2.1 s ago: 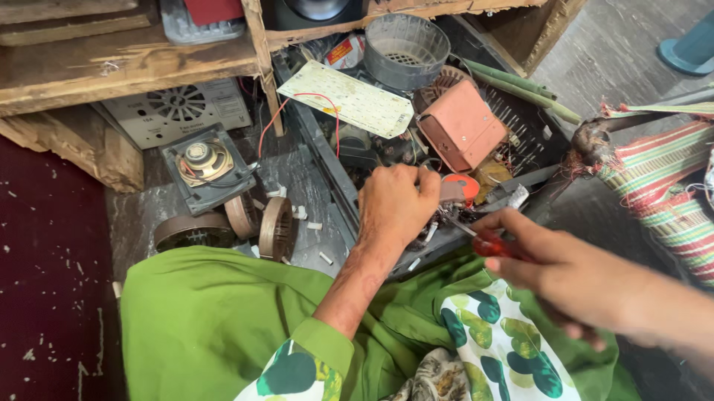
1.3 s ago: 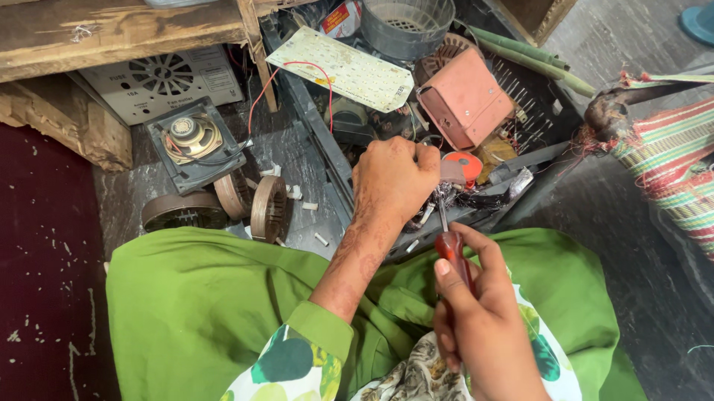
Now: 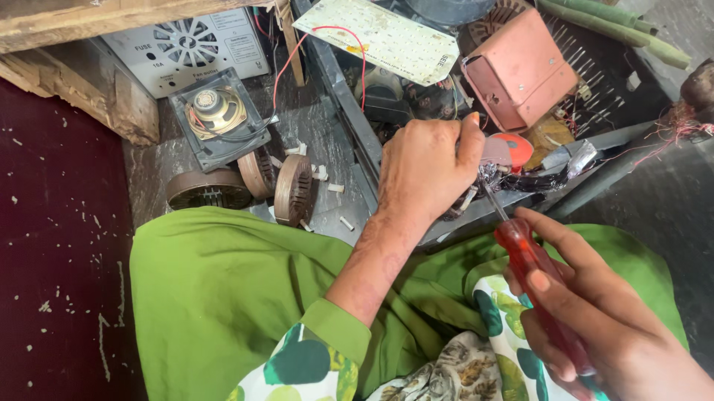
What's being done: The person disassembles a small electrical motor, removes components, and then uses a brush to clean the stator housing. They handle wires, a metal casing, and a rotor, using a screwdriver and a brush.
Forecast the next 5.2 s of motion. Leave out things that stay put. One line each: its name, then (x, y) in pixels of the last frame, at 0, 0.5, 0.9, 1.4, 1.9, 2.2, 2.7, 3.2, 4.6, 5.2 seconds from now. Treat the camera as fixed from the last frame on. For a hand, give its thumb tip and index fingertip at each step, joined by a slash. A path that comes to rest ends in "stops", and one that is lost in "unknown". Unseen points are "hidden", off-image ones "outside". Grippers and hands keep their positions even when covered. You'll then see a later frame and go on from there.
red-handled screwdriver: (517, 238) (594, 244) (468, 35) (438, 66) (498, 27) (500, 29) (515, 33) (507, 34) (501, 31) (527, 24)
rotary switch assembly with knob: hidden hidden hidden hidden hidden hidden (424, 111) (424, 111) (424, 111) (444, 110)
white and silver metal plate: (377, 39) (377, 39) (377, 39) (377, 39) (377, 39) (377, 39) (391, 36) (398, 50) outside outside
pink metal box casing: (520, 70) (520, 70) (520, 70) (535, 74) (542, 76) (540, 75) (532, 73) (529, 75) (530, 74) (531, 63)
left hand: (477, 119)/(460, 150) (471, 105)/(449, 142) (461, 104)/(436, 139) (455, 127)/(441, 167) (479, 142)/(435, 158) (428, 112)/(422, 105) (420, 83)/(440, 7) (428, 19)/outside (385, 89)/(396, 77) (422, 86)/(423, 56)
right hand: (543, 294)/(537, 245) (597, 304)/(614, 255) (463, 64)/(473, 22) (447, 101)/(447, 55) (485, 66)/(513, 25) (489, 70)/(519, 27) (500, 71)/(531, 33) (495, 73)/(523, 36) (496, 75)/(517, 37) (511, 62)/(540, 27)

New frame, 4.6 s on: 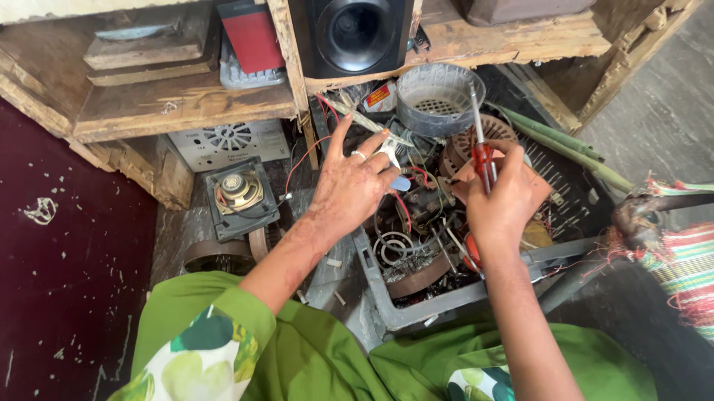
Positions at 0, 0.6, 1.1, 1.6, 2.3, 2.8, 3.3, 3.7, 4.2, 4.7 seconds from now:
red-handled screwdriver: (481, 145) (500, 143) (520, 137) (525, 136) (507, 147) stops
rotary switch assembly with knob: (415, 206) (424, 209) (438, 196) (390, 75) (376, 142) (386, 161) (411, 209) (411, 209) (411, 209) (390, 173)
white and silver metal plate: (368, 125) (371, 121) (376, 165) (376, 165) (376, 165) (376, 165) (376, 165) (371, 168) (383, 141) (383, 141)
pink metal box casing: (502, 184) (499, 177) (513, 175) (508, 180) stops
left hand: (382, 183)/(392, 174) (406, 189)/(408, 166) (446, 128)/(446, 112) outside (389, 75)/(374, 59) (419, 103)/(422, 88) (409, 141)/(406, 101) (413, 132)/(398, 123) (404, 159)/(386, 86) (430, 249)/(420, 217)
right hand: (479, 178)/(494, 151) (489, 170)/(510, 146) (501, 168)/(526, 144) (504, 167)/(532, 146) (493, 177)/(518, 158) (486, 174)/(507, 157) (487, 173)/(509, 155) stops

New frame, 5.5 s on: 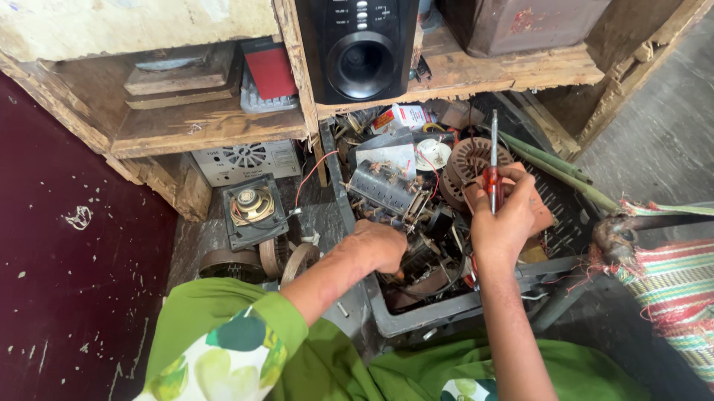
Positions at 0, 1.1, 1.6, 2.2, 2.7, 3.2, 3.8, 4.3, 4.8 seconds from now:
red-handled screwdriver: (493, 167) (491, 167) (494, 167) (493, 168) (496, 169) (518, 159) (518, 251) (520, 231) (493, 219)
rotary switch assembly with knob: (388, 193) (388, 193) (388, 193) (388, 193) (413, 201) (421, 204) (428, 196) (430, 201) (430, 205)
left hand: (396, 272)/(388, 253) (423, 276)/(402, 250) (413, 268)/(401, 241) (409, 244)/(405, 227) (391, 221)/(419, 176) (392, 224)/(429, 189) (395, 196)/(436, 177) (394, 198)/(437, 176) (394, 206)/(436, 182)
right hand: (482, 193)/(502, 176) (479, 191)/(500, 176) (484, 192)/(503, 178) (483, 193)/(504, 179) (486, 193)/(504, 178) (500, 191)/(530, 174) (534, 276)/(540, 246) (560, 253)/(534, 223) (518, 231)/(516, 220)

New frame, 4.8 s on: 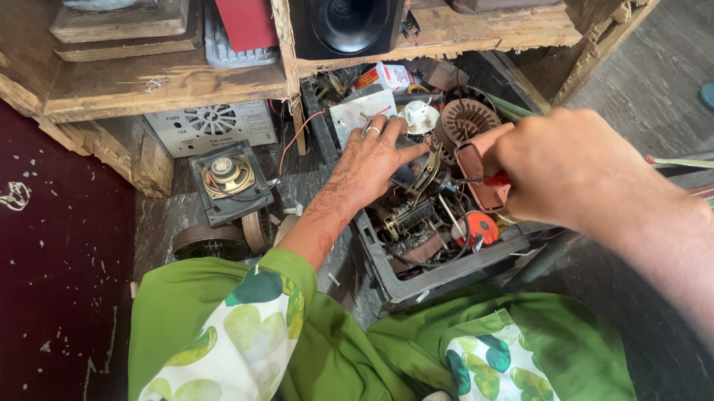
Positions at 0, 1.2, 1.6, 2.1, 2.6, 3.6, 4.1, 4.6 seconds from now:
red-handled screwdriver: (493, 179) (520, 179) (463, 170) (471, 181) (500, 190) (491, 169) (426, 178) (398, 152)
rotary switch assembly with knob: (415, 170) (413, 173) (414, 179) (420, 192) (424, 191) (413, 176) (386, 167) (386, 167)
left hand: (383, 172)/(426, 146) (382, 176)/(424, 148) (382, 183)/(422, 154) (392, 189)/(433, 162) (393, 191)/(432, 165) (388, 194)/(427, 149) (299, 162)/(268, 127) (208, 178)/(195, 164)
right hand: (518, 190)/(516, 180) (531, 193)/(535, 179) (502, 172)/(479, 163) (523, 173)/(500, 161) (547, 200)/(515, 186) (510, 168)/(514, 163) (436, 205)/(435, 166) (395, 193)/(411, 132)

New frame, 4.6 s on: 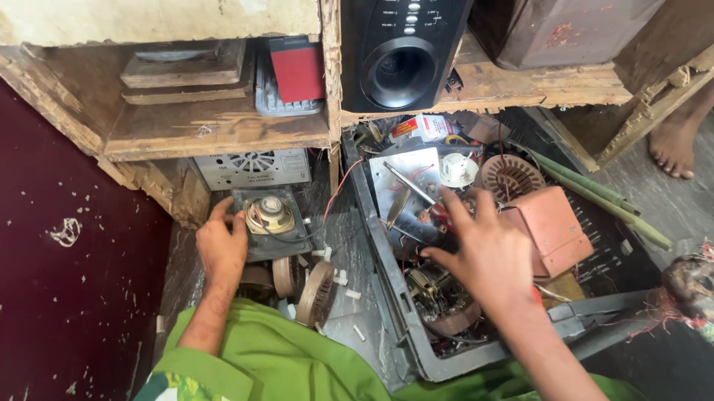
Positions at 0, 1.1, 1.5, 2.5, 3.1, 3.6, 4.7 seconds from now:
red-handled screwdriver: (435, 207) (509, 229) (526, 222) (501, 233) (502, 233) (592, 240) (465, 212)
small speaker in grey housing: (271, 222) (433, 194) (442, 188) (459, 194) (449, 195) (453, 199) (458, 187)
left hand: (241, 213)/(230, 198) (397, 178)/(395, 153) (399, 178)/(398, 167) (413, 186)/(416, 170) (410, 186)/(406, 171) (414, 203)/(409, 177) (414, 177)/(416, 166)
right hand: (430, 249)/(451, 188) (505, 254)/(523, 234) (522, 246)/(540, 230) (509, 262)/(524, 236) (507, 263)/(521, 235) (564, 267)/(585, 244) (468, 254)/(493, 192)

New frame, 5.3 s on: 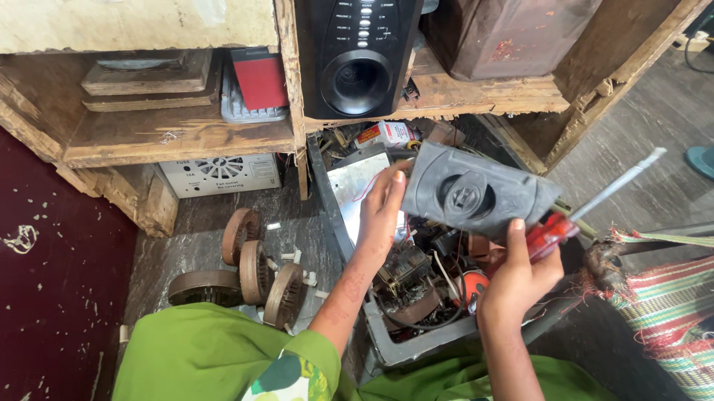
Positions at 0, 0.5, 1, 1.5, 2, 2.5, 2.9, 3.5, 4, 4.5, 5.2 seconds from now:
red-handled screwdriver: (575, 217) (576, 221) (559, 213) (556, 206) (544, 194) (538, 187) (540, 190) (544, 196) (541, 196) (535, 196) (528, 188)
small speaker in grey housing: (477, 195) (434, 180) (453, 106) (468, 147) stops
brown slotted stator ring: (286, 296) (286, 296) (286, 296) (286, 296) (291, 278) (296, 263) (378, 233) (409, 256) stops
brown slotted stator ring: (254, 272) (254, 272) (254, 272) (254, 272) (254, 272) (254, 272) (254, 272) (252, 268) (251, 266) (263, 263) (365, 192)
left hand: (400, 175)/(407, 165) (384, 173)/(386, 174) (418, 133)/(425, 135) (354, 212)/(333, 183) (301, 284)/(301, 257) (306, 253)/(287, 226) (384, 225)/(366, 183) (310, 211)/(270, 171) (277, 266)/(254, 223) (274, 263)/(257, 224) (356, 166)/(323, 107)
right hand: (517, 220)/(522, 226) (523, 220)/(529, 217) (511, 216)/(521, 214) (509, 213)/(512, 221) (503, 208)/(509, 213) (500, 206)/(506, 210) (500, 204)/(511, 204) (502, 208)/(517, 202) (501, 208)/(509, 211) (496, 207)/(503, 211) (491, 204)/(505, 198)

